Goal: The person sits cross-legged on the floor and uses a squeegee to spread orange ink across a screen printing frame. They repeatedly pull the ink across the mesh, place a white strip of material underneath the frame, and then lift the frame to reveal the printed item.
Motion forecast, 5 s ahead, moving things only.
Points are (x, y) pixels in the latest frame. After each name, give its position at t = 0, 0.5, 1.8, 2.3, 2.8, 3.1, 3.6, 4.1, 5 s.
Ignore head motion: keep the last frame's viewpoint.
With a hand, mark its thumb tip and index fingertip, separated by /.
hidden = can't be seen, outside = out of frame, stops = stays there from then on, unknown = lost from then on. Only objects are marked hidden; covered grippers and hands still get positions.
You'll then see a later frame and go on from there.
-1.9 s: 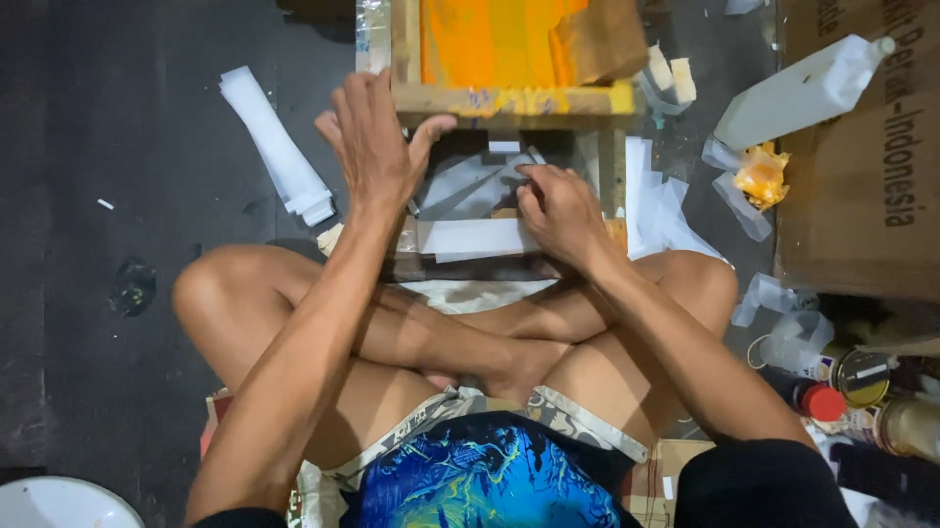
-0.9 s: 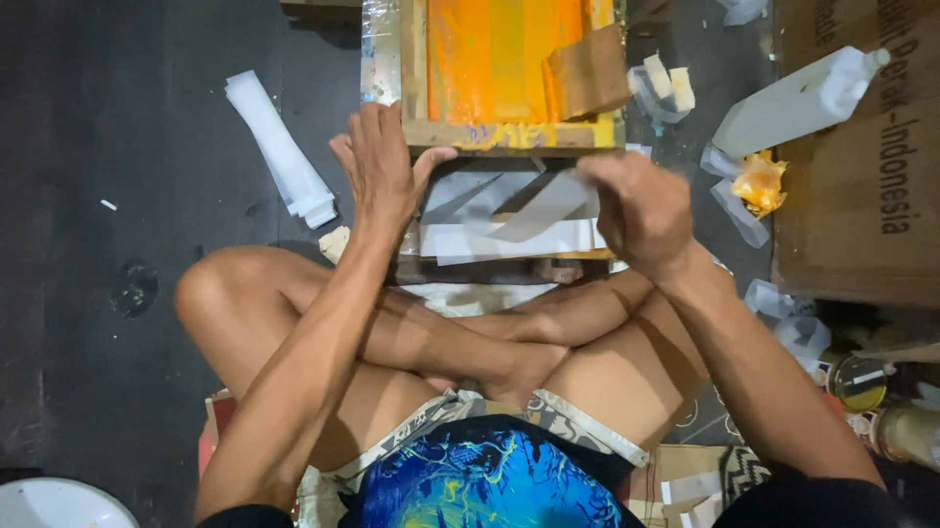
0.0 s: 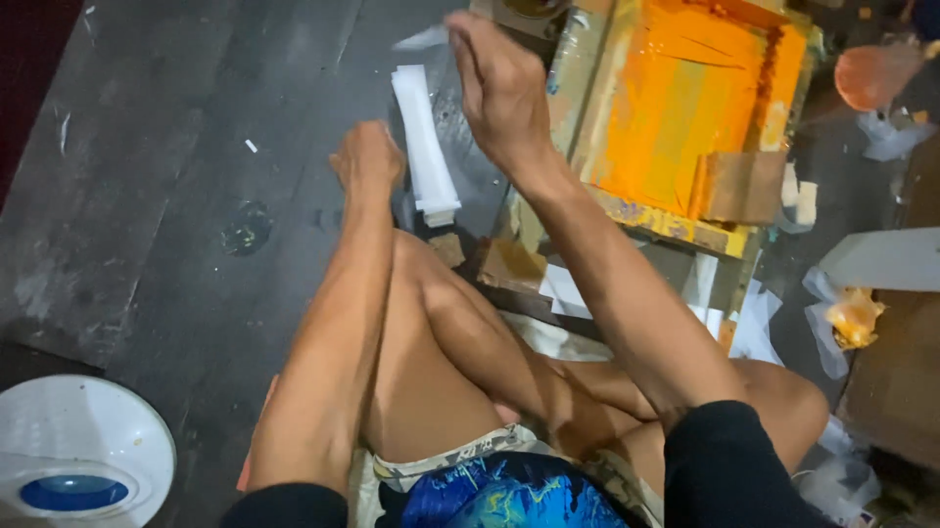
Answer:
wooden screen printing frame with orange ink: (693, 114) (693, 114) (693, 114) (693, 114) (693, 114) (693, 114) (693, 114) (677, 158) (781, 107)
white fabric strip: (423, 38) (415, 126) (441, 144) stops
white fabric strip: (624, 304) (624, 304) (624, 304) (624, 304) (624, 304) (624, 304) (657, 318) (719, 300) (681, 187)
left hand: (376, 153)/(391, 154) (377, 146)/(387, 145) (684, 316)/(710, 303) (516, 193)/(504, 202) (525, 206)/(519, 211) (557, 216)/(562, 223) (603, 250)/(598, 231) (577, 217)/(566, 184) (701, 114)/(665, 76)
right hand: (454, 41)/(446, 25) (419, 187)/(422, 194) (878, 329)/(838, 274) (803, 266)/(776, 247) (803, 279)/(814, 259) (750, 296)/(749, 289) (744, 332)/(731, 330) (792, 321)/(799, 299) (637, 261)/(653, 224)

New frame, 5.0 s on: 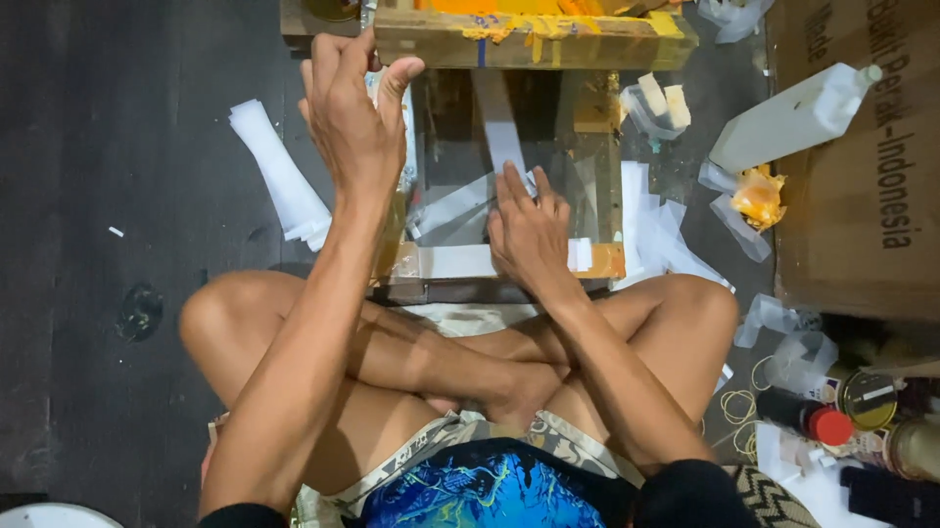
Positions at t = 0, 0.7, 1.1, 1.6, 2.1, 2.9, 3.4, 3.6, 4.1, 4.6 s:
wooden screen printing frame with orange ink: (526, 26) (529, 31) (519, 46) (499, 79) (498, 49) stops
brown wooden squeegee: (572, 111) (572, 111) (572, 111) (572, 111) (533, 77) (504, 122) (503, 96) (499, 27) (501, 108) (502, 94)
left hand: (419, 59)/(388, 35) (423, 65)/(384, 45) (423, 107)/(384, 80) (428, 189)/(405, 173) (445, 31)/(397, 12) (472, 126)/(473, 118) (476, 114)/(466, 107) (468, 46)/(459, 38) (465, 110)/(468, 98) (474, 110)/(465, 94)
right hand: (496, 216)/(498, 175) (481, 202)/(498, 163) (504, 217)/(505, 186) (546, 190)/(538, 173) (527, 94)/(541, 66) (525, 114)/(510, 97) (517, 113)/(530, 48) (512, 42)/outside (511, 104)/(524, 87) (522, 105)/(531, 39)

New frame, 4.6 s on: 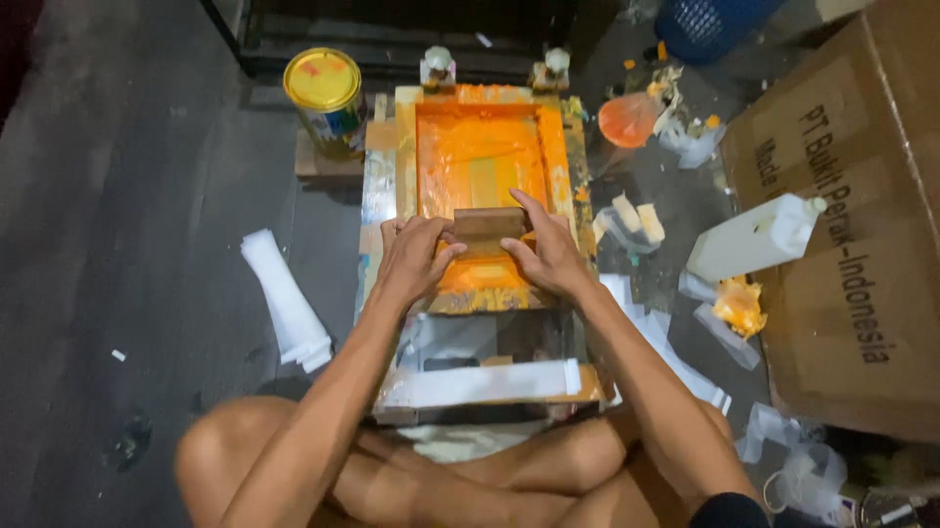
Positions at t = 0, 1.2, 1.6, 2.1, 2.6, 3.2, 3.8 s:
brown wooden squeegee: (488, 230) (495, 249) (481, 141) (492, 277) (480, 185) (491, 249) (483, 186)
left hand: (462, 248)/(454, 234) (467, 263)/(457, 249) (459, 168)/(448, 159) (459, 277)/(460, 268) (460, 203)/(447, 169) (458, 255)/(464, 235) (464, 204)/(453, 189)
right hand: (506, 242)/(510, 191) (508, 257)/(509, 213) (499, 167)/(501, 120) (500, 276)/(505, 259) (499, 206)/(501, 159) (502, 255)/(506, 238) (504, 211)/(509, 161)

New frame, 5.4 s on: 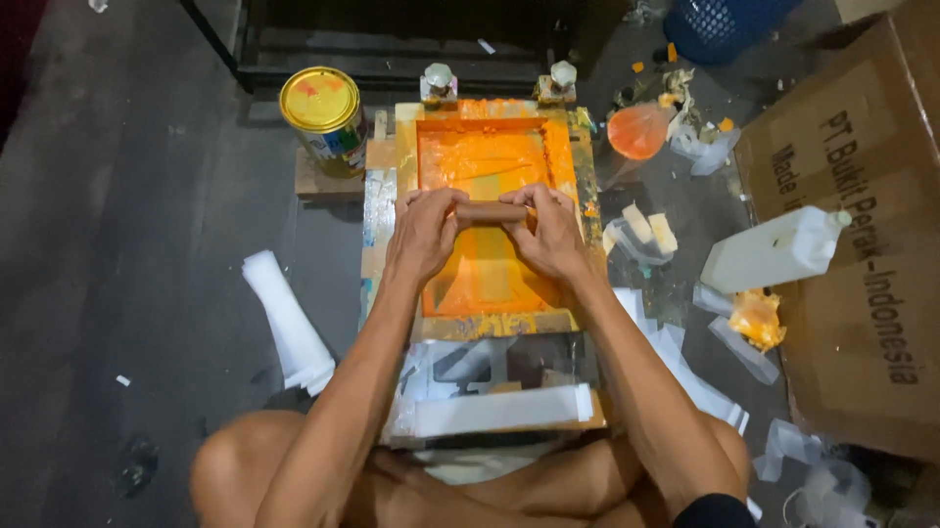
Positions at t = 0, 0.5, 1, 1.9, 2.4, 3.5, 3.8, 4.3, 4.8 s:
brown wooden squeegee: (491, 214) (508, 379) (495, 181) (496, 303) (487, 218) (501, 211) (507, 322) (500, 343) (482, 167)
left hand: (456, 219)/(466, 203) (474, 309)/(473, 292) (465, 196)/(465, 180) (473, 278)/(461, 253) (451, 216)/(459, 202) (466, 206)/(462, 196) (458, 270)/(469, 255) (477, 299)/(453, 237) (462, 197)/(458, 166)
right hand: (499, 222)/(515, 206) (513, 314)/(523, 278) (512, 199)/(514, 180) (509, 271)/(516, 223) (505, 214)/(514, 199) (516, 212)/(516, 194) (505, 278)/(510, 256) (515, 293)/(520, 236) (509, 190)/(514, 144)

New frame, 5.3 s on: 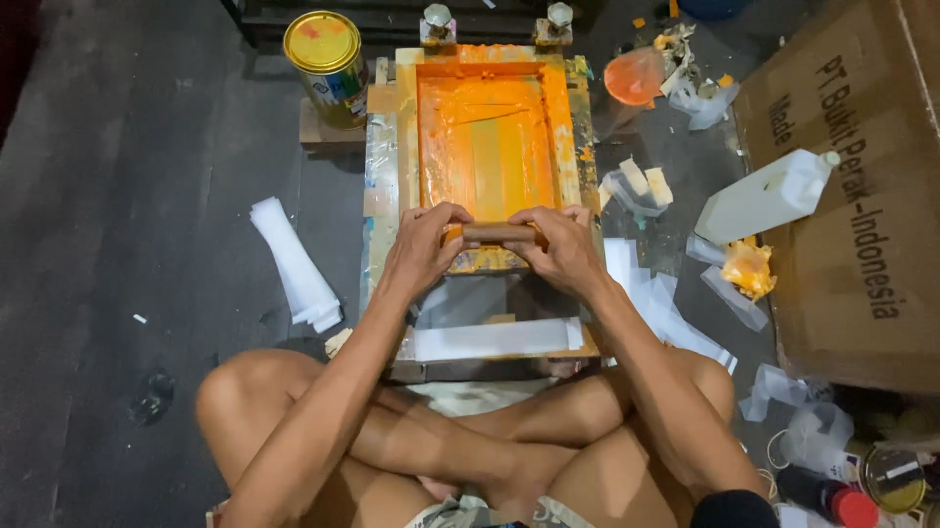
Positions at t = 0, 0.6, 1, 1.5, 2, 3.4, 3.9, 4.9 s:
wooden screen printing frame with orange ink: (488, 154) (489, 156) (487, 157) (490, 121) (488, 145) (475, 171) stops
brown wooden squeegee: (496, 233) (571, 200) stops
white fabric strip: hidden hidden hidden (489, 226) (513, 310) (281, 254) (275, 249) (294, 257)
left hand: (462, 244)/(467, 222) (459, 252)/(405, 203) (434, 274)/(397, 213) (418, 200)/(360, 142) (434, 236)/(371, 177) (263, 262)/(268, 280) (260, 256)/(268, 281) (477, 342)/(479, 316)
right hand: (505, 244)/(514, 225) (565, 215)/(586, 231) (529, 287)/(532, 289) (497, 272)/(490, 258) (584, 293)/(566, 287) (304, 288)/(319, 262) (314, 286)/(319, 284) (529, 330)/(531, 307)

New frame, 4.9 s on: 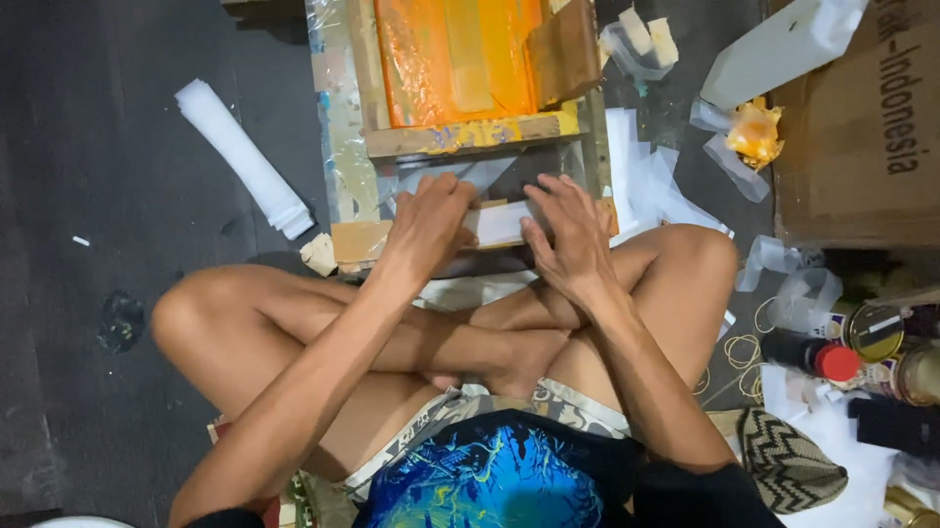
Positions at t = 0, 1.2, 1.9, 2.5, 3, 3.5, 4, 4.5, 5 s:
wooden screen printing frame with orange ink: (458, 62) (458, 62) (458, 62) (465, 19) outside outside outside (468, 24) (464, 9)
white fabric strip: (499, 224) (538, 221) (538, 193) (516, 167) (483, 74) (463, 68) (465, 66) (476, 142) hidden
left hand: (467, 237)/(468, 208) (499, 216)/(496, 218) (464, 185)/(465, 183) (404, 130)/(353, 103) outside outside outside (409, 133)/(348, 97) (420, 150)/(361, 110)
right hand: (526, 218)/(527, 191) (598, 188)/(590, 183) (618, 198)/(638, 151) (596, 195)/(587, 169) (485, 182)/(485, 157) (438, 166)/(456, 124) (439, 168)/(457, 120) (492, 206)/(493, 177) (559, 131)/(588, 94)

